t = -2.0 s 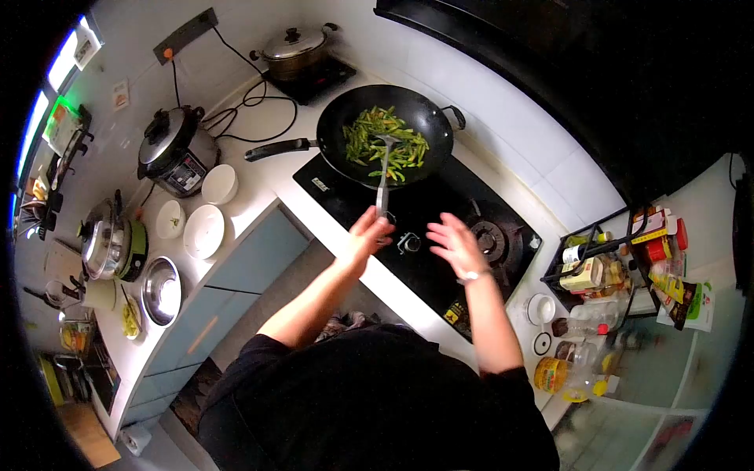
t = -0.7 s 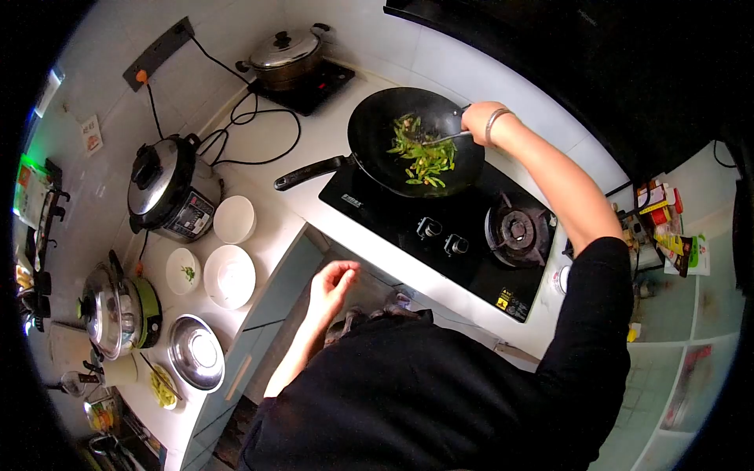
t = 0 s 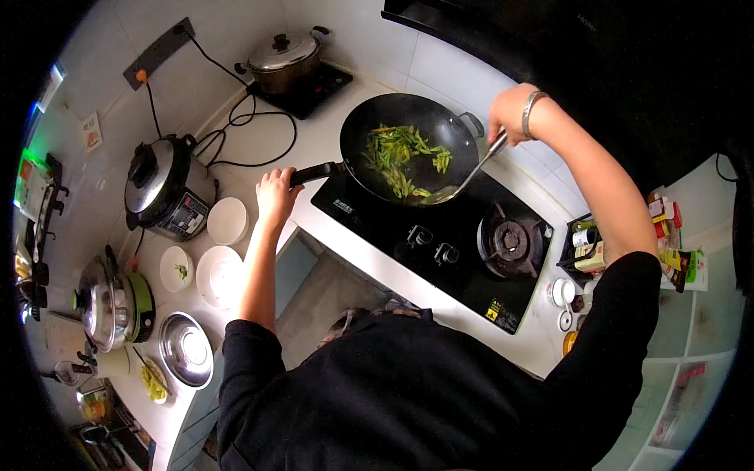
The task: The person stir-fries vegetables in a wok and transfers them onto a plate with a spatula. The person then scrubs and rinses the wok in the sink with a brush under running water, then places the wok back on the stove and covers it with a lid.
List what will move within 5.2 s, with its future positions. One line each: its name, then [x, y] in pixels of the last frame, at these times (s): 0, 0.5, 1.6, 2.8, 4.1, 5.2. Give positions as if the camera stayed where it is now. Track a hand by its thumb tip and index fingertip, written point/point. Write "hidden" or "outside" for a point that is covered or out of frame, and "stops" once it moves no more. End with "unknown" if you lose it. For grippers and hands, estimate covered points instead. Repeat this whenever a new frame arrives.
metal spatula: [468, 179] [428, 114] [408, 140] [475, 151] [443, 174] [474, 177]
wide white serving bowl: [220, 277] [220, 277] [220, 277] [220, 277] [220, 278] [278, 254]
left hand: [300, 187]/[293, 171] [301, 187]/[293, 170] [300, 187]/[293, 171] [300, 186]/[291, 165] [228, 301]/[234, 302] [261, 291]/[262, 284]
right hand: [512, 138]/[497, 141] [466, 110]/[464, 111] [448, 131]/[445, 133] [513, 119]/[501, 118] [462, 218]/[453, 212] [520, 154]/[505, 147]

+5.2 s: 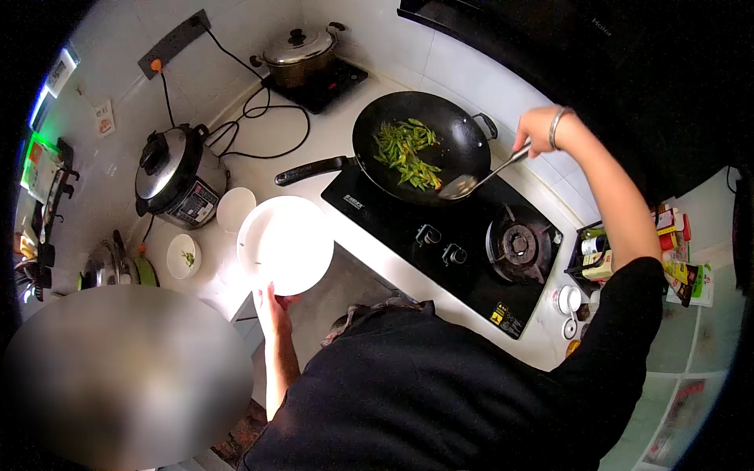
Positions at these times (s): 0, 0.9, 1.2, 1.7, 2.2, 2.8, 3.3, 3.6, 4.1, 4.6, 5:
metal spatula: [485, 178] [455, 168] [488, 159] [495, 136] [461, 120] [450, 177] [452, 152] [481, 158] [491, 152] [472, 152] [456, 125]
wide white serving bowl: [285, 245] [354, 163] [396, 144] [406, 149] [358, 213] [342, 208] [357, 180] [394, 161] [408, 166] [352, 221] [341, 225]
left hand: [266, 282]/[268, 274] [335, 186]/[327, 172] [382, 162]/[375, 148] [392, 171]/[387, 157] [337, 246]/[331, 230] [322, 245]/[318, 231] [340, 206]/[336, 193] [378, 181]/[372, 169] [392, 187]/[388, 173] [333, 250]/[331, 237] [322, 258]/[318, 244]
right hand: [532, 156]/[518, 148] [487, 204]/[487, 187] [523, 220]/[523, 197] [536, 209]/[538, 185] [509, 120]/[497, 116] [504, 186]/[493, 175] [495, 194]/[495, 177] [535, 223]/[534, 200] [541, 234]/[544, 212] [522, 151]/[517, 145] [516, 125]/[502, 117]

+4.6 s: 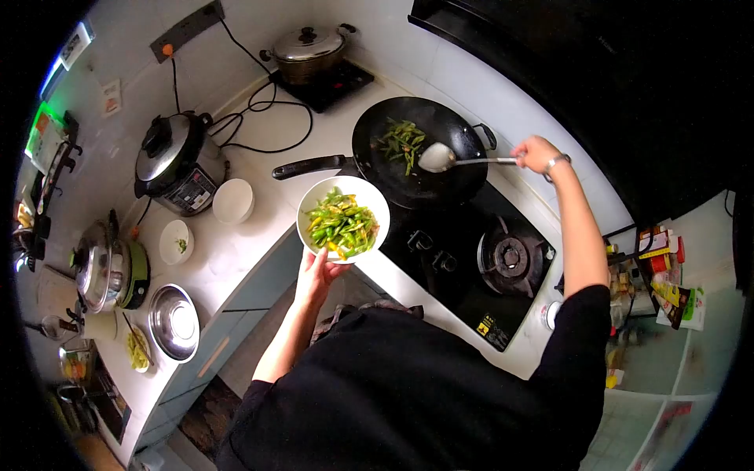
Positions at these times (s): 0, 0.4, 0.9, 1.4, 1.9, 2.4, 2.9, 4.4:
metal spatula: [469, 161] [455, 133] [431, 167] [440, 160] [448, 170] [475, 156] [447, 128] [463, 141]
wide white serving bowl: [343, 219] [329, 222] [337, 217] [349, 180] [385, 165] [372, 186] [327, 229] [353, 190]
left hand: [323, 248]/[322, 234] [311, 254]/[308, 240] [316, 247]/[315, 234] [334, 205]/[330, 191] [370, 187]/[366, 174] [352, 210]/[352, 199] [310, 261]/[308, 248] [336, 215]/[333, 201]
right hand: [518, 163]/[514, 157] [514, 137]/[501, 128] [482, 188]/[474, 176] [484, 200]/[483, 185] [516, 250]/[515, 230] [530, 222]/[531, 201] [494, 124]/[488, 118] [525, 186]/[520, 169]

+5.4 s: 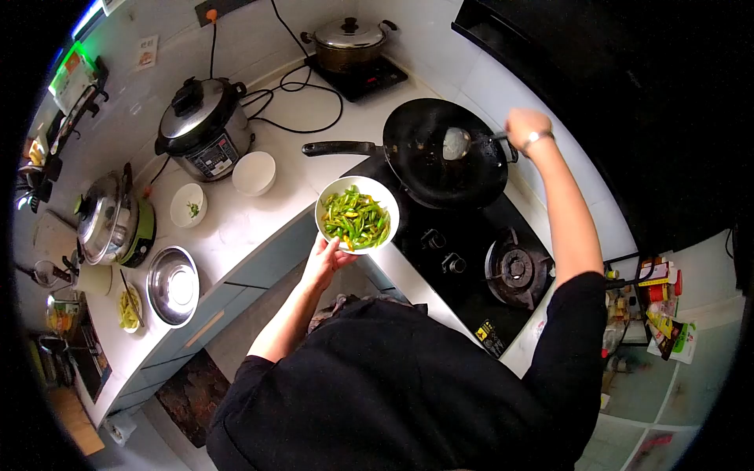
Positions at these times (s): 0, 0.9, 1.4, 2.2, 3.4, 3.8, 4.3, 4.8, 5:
black wok: [444, 154] [444, 154] [444, 154] [444, 154] [444, 154] [444, 152] [385, 176] [154, 335] [120, 363]
metal spatula: [477, 141] [427, 196] [398, 180] [436, 177] stops
wide white serving bowl: [357, 214] [370, 215] [282, 230] [229, 227] stops
left hand: [337, 236]/[337, 223] [348, 233]/[350, 222] [275, 260]/[272, 247] [223, 245]/[221, 241] [321, 164]/[317, 137] [341, 185]/[338, 182] [297, 293]/[293, 287] [199, 451]/[196, 444] [186, 457]/[181, 449]
right hand: [515, 131]/[512, 131] [536, 237]/[517, 222] [463, 257]/[465, 237] [452, 219]/[456, 205] [369, 179]/[353, 183] [357, 153]/[342, 151] [285, 269]/[286, 267] [182, 436]/[181, 432] [168, 453]/[167, 449]

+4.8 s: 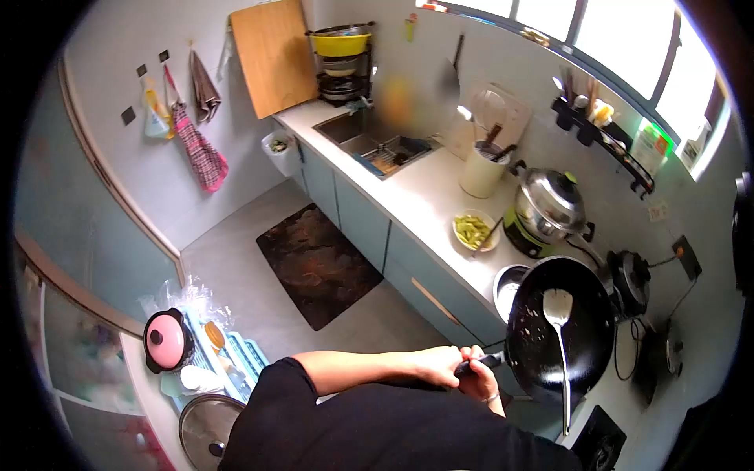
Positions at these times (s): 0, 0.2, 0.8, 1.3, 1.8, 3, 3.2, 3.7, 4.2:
black wok: [560, 330] [501, 262] [365, 151] [340, 124] [352, 119] [359, 130] stops
metal spatula: [562, 351] [562, 351] [562, 351] [562, 351] [562, 351] [332, 110] [323, 107] [318, 113] [341, 126]
left hand: [454, 382]/[451, 372] [407, 343]/[408, 332] [324, 217]/[323, 216] [296, 161]/[297, 163] [312, 140]/[311, 143] [360, 102]/[362, 94] [357, 105]/[360, 98] [298, 117]/[302, 112] [275, 122]/[279, 117]
right hand: [474, 364]/[474, 360] [414, 320]/[415, 318] [320, 195]/[321, 198] [298, 146]/[296, 148] [313, 132]/[314, 133] [325, 111]/[326, 111] [317, 107]/[319, 108] [309, 112]/[312, 113] [322, 133]/[331, 131]

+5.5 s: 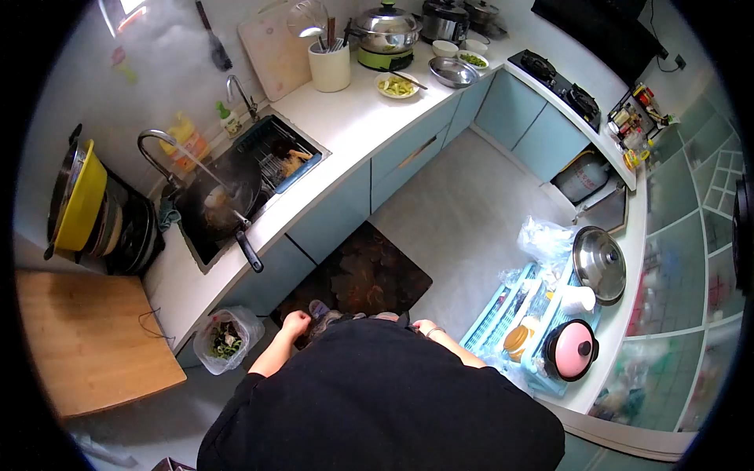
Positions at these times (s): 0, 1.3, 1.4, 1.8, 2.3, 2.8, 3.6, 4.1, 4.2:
metal spatula: [232, 213] [220, 207] [219, 205] [207, 205] [216, 228] [228, 228] [231, 233] stops
wooden-handled pot brush: [290, 151] [290, 151] [290, 151] [290, 151] [288, 150] [279, 130] [234, 210] [231, 213] [224, 211]
left hand: [309, 320]/[308, 323] [173, 196]/[174, 197] [169, 192]/[171, 196] [207, 215]/[218, 226] [209, 238]/[219, 236] [224, 235]/[230, 231] stops
right hand: [408, 329]/[411, 329] [238, 223]/[234, 205] [238, 220]/[234, 206] [212, 223]/[213, 224] [292, 154]/[294, 150] [279, 132]/[278, 124] [230, 181]/[223, 197] [230, 191]/[225, 200] [227, 191]/[223, 199]

